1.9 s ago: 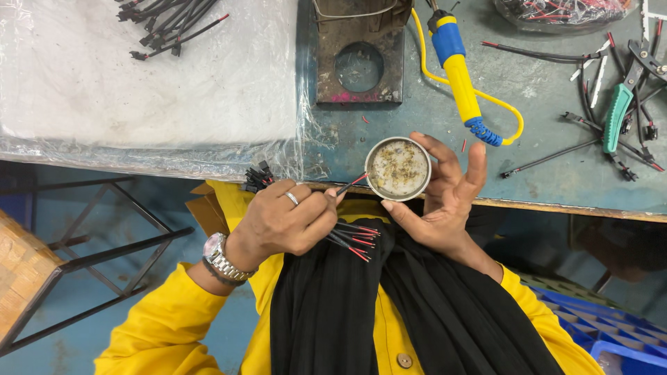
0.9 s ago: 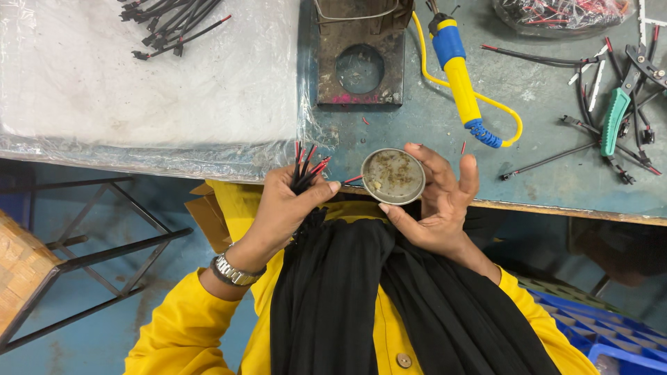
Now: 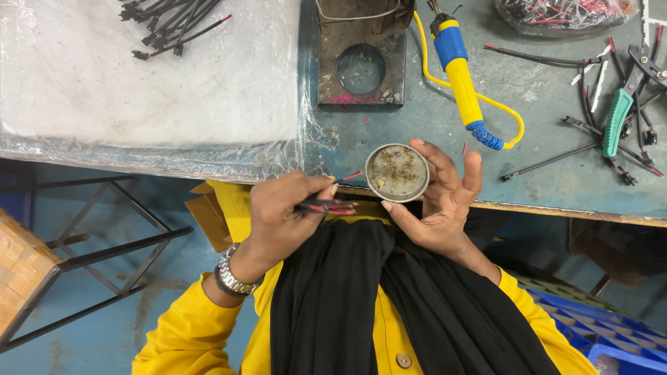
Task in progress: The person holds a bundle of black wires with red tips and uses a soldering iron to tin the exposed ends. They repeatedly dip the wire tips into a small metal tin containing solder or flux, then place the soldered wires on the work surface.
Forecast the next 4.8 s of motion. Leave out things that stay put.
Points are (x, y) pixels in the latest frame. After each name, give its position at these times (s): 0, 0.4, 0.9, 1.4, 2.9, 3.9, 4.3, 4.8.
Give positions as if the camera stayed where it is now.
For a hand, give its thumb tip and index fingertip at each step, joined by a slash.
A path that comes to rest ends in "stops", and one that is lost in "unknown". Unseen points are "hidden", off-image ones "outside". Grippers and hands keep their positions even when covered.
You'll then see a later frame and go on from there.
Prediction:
bundle of black wires with red tips: (313, 207) (315, 217) (311, 214) (316, 216) (285, 187) (291, 185) (294, 177) (310, 165)
small round metal flux tin: (397, 173) (396, 174) (399, 171) (400, 170) (374, 117) (374, 68) stops
yellow and blue soldering iron: (455, 66) (455, 66) (455, 66) (455, 66) (455, 66) (458, 62) (463, 64) (662, 103)
left hand: (331, 191)/(328, 183) (340, 194)/(333, 190) (338, 192)/(329, 189) (342, 196)/(337, 191) (313, 184)/(311, 185) (289, 188)/(295, 181) (293, 178)/(299, 178) (312, 168)/(320, 164)
right hand: (388, 202)/(474, 154) (389, 205)/(477, 149) (391, 202)/(478, 148) (391, 201)/(479, 148) (371, 150)/(413, 75) (416, 90)/(485, 38) (444, 53)/(469, 20) (651, 86)/(632, 80)

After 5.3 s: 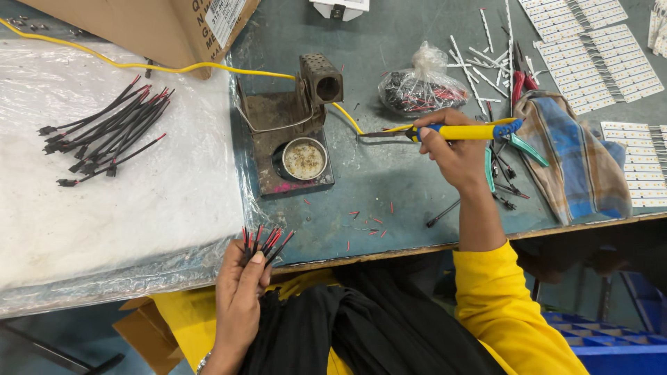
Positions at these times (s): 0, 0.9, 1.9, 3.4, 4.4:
bundle of black wires with red tips: (255, 257) (256, 261) (257, 262) (316, 210) (330, 212)
yellow and blue soldering iron: (446, 132) (436, 127) (441, 142) (457, 183) (458, 189)
left hand: (259, 256)/(265, 253) (259, 259)/(266, 260) (262, 261)/(267, 258) (329, 206)/(329, 205) (345, 209)/(347, 197)
right hand: (426, 130)/(422, 125) (417, 128)/(414, 123) (423, 139)/(421, 133) (472, 169)/(453, 174) (471, 176)/(452, 180)

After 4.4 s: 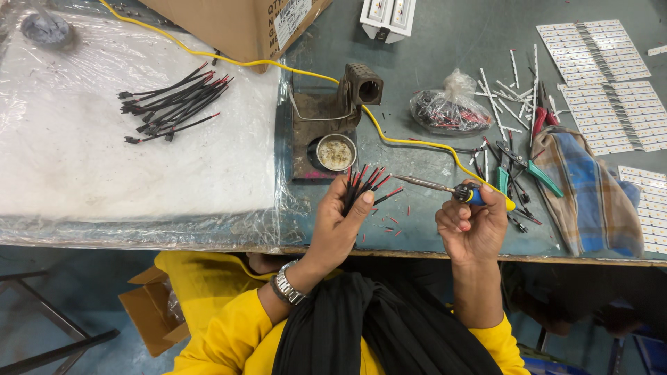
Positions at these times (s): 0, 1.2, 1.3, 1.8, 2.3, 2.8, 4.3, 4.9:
bundle of black wires with red tips: (355, 197) (352, 192) (351, 192) (326, 188) (340, 191) stops
left hand: (370, 195)/(372, 187) (365, 190)/(369, 180) (364, 190)/(366, 183) (342, 183)/(339, 184) (355, 188)/(357, 203) stops
right hand: (487, 188)/(470, 189) (485, 185)/(469, 186) (486, 184)/(470, 186) (501, 197)/(484, 189) (486, 195)/(470, 191) stops

